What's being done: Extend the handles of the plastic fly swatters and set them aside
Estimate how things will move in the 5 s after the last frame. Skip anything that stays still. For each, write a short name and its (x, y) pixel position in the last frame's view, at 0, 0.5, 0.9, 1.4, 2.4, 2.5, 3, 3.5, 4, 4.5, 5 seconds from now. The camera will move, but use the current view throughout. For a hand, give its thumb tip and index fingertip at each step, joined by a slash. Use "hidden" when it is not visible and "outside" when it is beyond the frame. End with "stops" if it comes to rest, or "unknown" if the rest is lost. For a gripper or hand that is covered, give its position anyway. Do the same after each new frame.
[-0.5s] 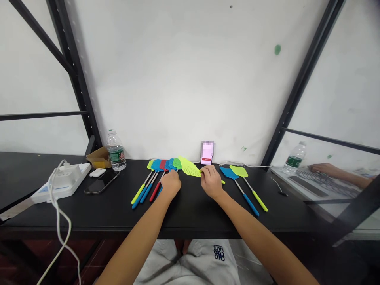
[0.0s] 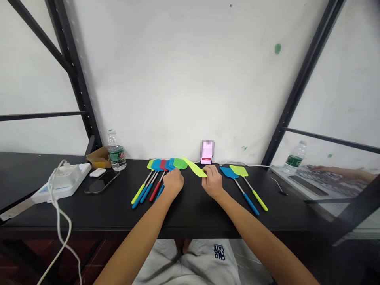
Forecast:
yellow-green fly swatter: (197, 170) (220, 160) (238, 163) (230, 161) (240, 161) (243, 160) (234, 157) (235, 157) (212, 164) (206, 166) (204, 171)
yellow-green handle grip: (214, 175) (208, 170) (203, 174) (202, 181) (200, 181) (198, 179) (189, 177) (190, 177) (187, 175) stops
left hand: (180, 175)/(177, 174) (187, 179)/(184, 178) (193, 180)/(189, 179) (198, 187)/(194, 184) (195, 185)/(191, 186) (193, 184)/(190, 185) (188, 180)/(185, 181) (190, 177)/(187, 178) (204, 186)/(198, 187) (200, 187)/(198, 188) (201, 183)/(198, 188)
right hand: (206, 174)/(201, 171) (214, 166)/(210, 165) (226, 164)/(220, 166) (219, 163)/(216, 167) unknown

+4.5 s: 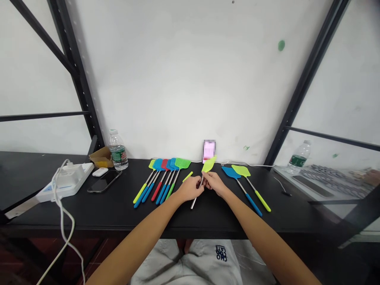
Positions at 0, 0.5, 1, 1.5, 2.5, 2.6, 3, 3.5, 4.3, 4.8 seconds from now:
yellow-green fly swatter: (208, 166) (206, 170) (207, 169) (208, 166) (215, 169) stops
left hand: (202, 187)/(200, 188) (203, 183)/(200, 188) (201, 181)/(199, 187) (203, 180)/(202, 186) (201, 183)/(198, 187) (201, 182)/(198, 186) (200, 178)/(197, 184) (200, 174)/(194, 183) (196, 170)/(191, 180) (194, 168)/(191, 178)
right hand: (202, 172)/(204, 181) (201, 175)/(203, 181) (201, 173)/(204, 179) (205, 169)/(207, 174) (215, 168)/(215, 169) (215, 169)/(215, 168) (216, 170)/(216, 167) (222, 165)/(222, 170) stops

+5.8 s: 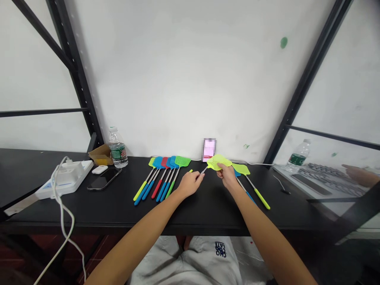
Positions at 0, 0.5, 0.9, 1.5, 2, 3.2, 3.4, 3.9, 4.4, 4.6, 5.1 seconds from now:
yellow-green fly swatter: (216, 163) (216, 162) (216, 162) (216, 161) (215, 161) (228, 161) (235, 162) (241, 163) (242, 163) (243, 162) (242, 160)
yellow-green handle grip: (191, 171) (191, 171) (191, 171) (191, 171) (191, 171) (191, 172) (190, 172) (197, 174) (198, 173) (202, 176) (203, 177)
left hand: (203, 174)/(198, 183) (204, 175)/(197, 183) (204, 175)/(198, 184) (205, 176)/(199, 184) (204, 175)/(199, 184) (193, 172)/(191, 174) (191, 176)/(187, 172) (192, 176)/(192, 177) (193, 176)/(194, 177) (196, 177)/(197, 179) (200, 179)/(200, 179)
right hand: (217, 164)/(219, 163) (218, 163)/(220, 165) (218, 163)/(220, 164) (213, 163)/(212, 169) (209, 166)/(209, 170) (216, 162)/(219, 170) (221, 161)/(222, 168) (227, 162)/(225, 166) (228, 163)/(227, 166) stops

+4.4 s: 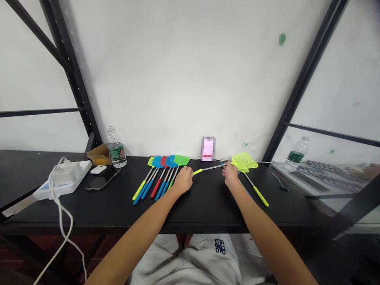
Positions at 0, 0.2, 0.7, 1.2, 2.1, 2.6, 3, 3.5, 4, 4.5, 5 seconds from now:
yellow-green fly swatter: (241, 162) (242, 160) (240, 158) (224, 159) (224, 158) (227, 159) (235, 158) (237, 158) (237, 158) (236, 159) (234, 160)
yellow-green handle grip: (197, 172) (201, 174) (202, 175) (198, 179) (202, 180) (202, 180) (204, 182) (204, 182) (201, 182) stops
left hand: (192, 175)/(193, 176) (195, 176)/(196, 178) (199, 178)/(199, 178) (201, 178)/(200, 181) (205, 180)/(202, 185) (205, 180)/(203, 185) (207, 182)/(203, 187) (207, 183)/(203, 188) (204, 183)/(201, 187) stops
right hand: (227, 161)/(226, 164) (229, 161)/(228, 164) (227, 159)/(227, 164) (213, 162)/(212, 167) (215, 159)/(215, 167) (217, 159)/(218, 166) (224, 159)/(225, 164) (228, 156)/(229, 163) (233, 157)/(230, 162) (230, 159)/(228, 163) (227, 159)/(226, 165)

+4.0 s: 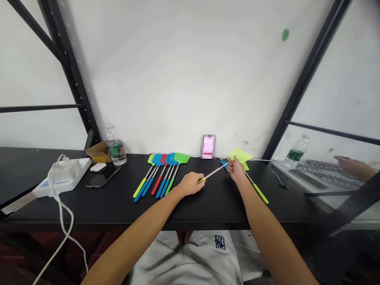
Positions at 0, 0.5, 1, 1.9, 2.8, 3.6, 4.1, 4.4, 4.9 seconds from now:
yellow-green fly swatter: (238, 156) (237, 157) (235, 158) (227, 159) (226, 156) (212, 158) (185, 158) stops
yellow-green handle grip: (202, 180) (201, 181) (201, 180) (200, 180) (201, 179) (189, 193) (182, 191) hidden hidden
left hand: (204, 181)/(201, 185) (204, 181)/(201, 185) (204, 181)/(201, 185) (203, 179)/(200, 184) (204, 178)/(200, 183) (202, 176)/(197, 183) (184, 173)/(182, 174) (181, 174)/(180, 173) (180, 173)/(178, 171)
right hand: (233, 155)/(230, 160) (230, 157)/(229, 161) (227, 157)/(227, 163) (219, 158)/(219, 166) (215, 157)/(215, 164) (207, 162)/(203, 168) (226, 166)/(228, 166) (229, 172)/(233, 168) (225, 173)/(229, 171)

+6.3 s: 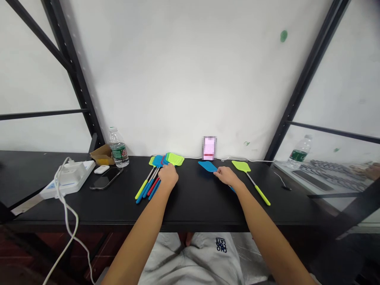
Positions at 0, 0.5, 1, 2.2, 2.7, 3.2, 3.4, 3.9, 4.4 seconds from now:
blue fly swatter: (210, 167) (203, 163) (219, 152) (236, 150) (232, 156) (232, 156) (235, 155) (235, 155) (238, 155)
left hand: (171, 172)/(169, 169) (195, 175)/(192, 178) (204, 182)/(197, 185) (208, 187)/(203, 188) (203, 176)/(203, 176) stops
right hand: (215, 173)/(218, 176) (208, 169)/(212, 174) (218, 159)/(220, 167) (223, 159)/(224, 165) (215, 161)/(217, 172) (216, 160)/(218, 172) (219, 159)/(220, 171) (219, 159)/(221, 171) (222, 158)/(223, 170)

